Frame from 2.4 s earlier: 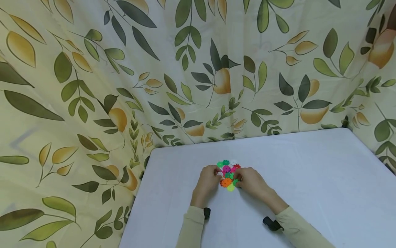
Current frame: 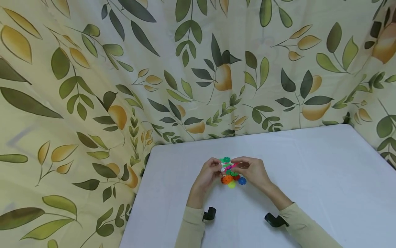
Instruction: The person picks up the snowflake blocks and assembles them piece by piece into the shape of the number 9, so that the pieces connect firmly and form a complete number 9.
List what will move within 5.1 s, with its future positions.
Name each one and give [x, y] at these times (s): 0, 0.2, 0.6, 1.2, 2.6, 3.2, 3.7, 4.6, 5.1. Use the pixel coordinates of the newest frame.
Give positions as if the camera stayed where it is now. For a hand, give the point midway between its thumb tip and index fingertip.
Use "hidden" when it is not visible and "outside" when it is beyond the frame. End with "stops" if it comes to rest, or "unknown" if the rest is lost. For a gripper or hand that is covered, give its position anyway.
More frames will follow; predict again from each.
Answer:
green snowflake block: [233, 174] [233, 174] [234, 173] [238, 175] [233, 164] [233, 164] [230, 165] [223, 161] [224, 161]
left hand: [229, 164] [226, 163] [224, 164] [228, 163] [235, 166] [237, 166] [235, 166] [228, 163] [228, 164]
right hand: [238, 166] [240, 168] [240, 172] [244, 175] [242, 162] [242, 163] [241, 163] [244, 179] [245, 176]

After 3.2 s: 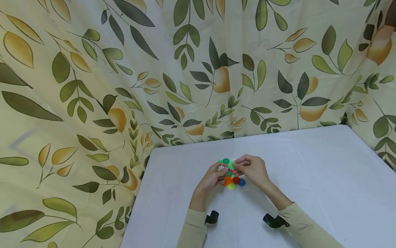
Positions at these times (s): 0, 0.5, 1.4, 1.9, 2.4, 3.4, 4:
white snowflake block: [220, 168] [218, 168] hidden hidden hidden [221, 177] [220, 177]
green snowflake block: [231, 165] [229, 166] [222, 162] [223, 162] [223, 162] [225, 164] [226, 165]
red snowflake block: [236, 180] [236, 180] [237, 179] [237, 177] [233, 165] stops
left hand: [236, 167] [233, 167] [226, 164] [227, 165] [229, 165] [232, 168] [234, 168]
right hand: [241, 164] [239, 164] [243, 180] [244, 177] [241, 166] stops

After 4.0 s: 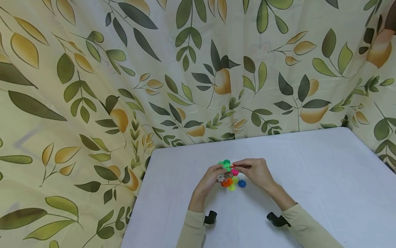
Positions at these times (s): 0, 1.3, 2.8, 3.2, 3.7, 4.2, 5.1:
white snowflake block: [220, 178] [219, 180] [220, 181] [221, 181] [220, 182] [219, 185] [221, 188]
green snowflake block: [226, 166] [222, 169] [222, 170] [223, 170] [221, 171] [220, 173] [221, 177]
blue snowflake block: [242, 183] [241, 185] [235, 164] [235, 166] [231, 166] [227, 164] [228, 166]
right hand: [241, 166] [248, 185] [245, 164] [244, 165] [241, 163] [246, 169] [249, 171]

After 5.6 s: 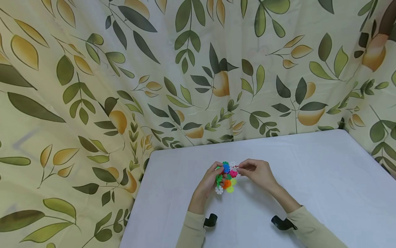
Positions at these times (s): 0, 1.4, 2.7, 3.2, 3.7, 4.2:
white snowflake block: [234, 168] [233, 169] [230, 168] [229, 167] [228, 169] [225, 167]

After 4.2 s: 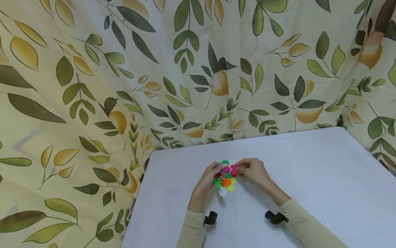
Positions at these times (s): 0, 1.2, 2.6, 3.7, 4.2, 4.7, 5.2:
white snowflake block: [222, 192] [223, 194] [223, 194] [225, 197] [225, 198] [226, 198] [233, 199]
green snowflake block: [220, 187] [221, 188] [220, 189] [221, 193] [221, 194] [222, 194] [227, 195]
green snowflake block: [218, 182] [219, 183] [217, 185] [217, 188] [217, 189] [218, 189] [222, 191]
pink snowflake block: [234, 169] [232, 167] [225, 166] [224, 167] [225, 168] stops

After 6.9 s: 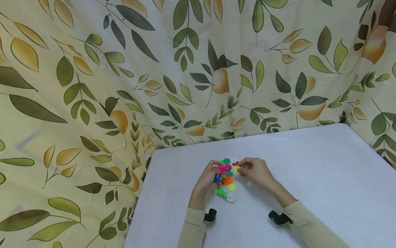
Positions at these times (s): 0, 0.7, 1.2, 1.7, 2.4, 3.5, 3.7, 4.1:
white snowflake block: [230, 199] [235, 201] [236, 202] [239, 203] [236, 196] [241, 194] stops
green snowflake block: [225, 196] [230, 198] [231, 199] [233, 200] [230, 196] [236, 194] stops
green snowflake block: [221, 192] [225, 194] [226, 195] [228, 197] [225, 194] [230, 194] stops
pale yellow snowflake block: [236, 169] [232, 166] [233, 165] [232, 168] [225, 167] stops
neon yellow snowflake block: [232, 187] [232, 187] [232, 187] [232, 187] [232, 187] [239, 185] [240, 180] [234, 164]
left hand: [227, 167] [235, 167] [234, 170] [235, 171] [230, 167] stops
right hand: [244, 169] [242, 165] [242, 166] [242, 170] [238, 177] [245, 180] [246, 176] [243, 165]

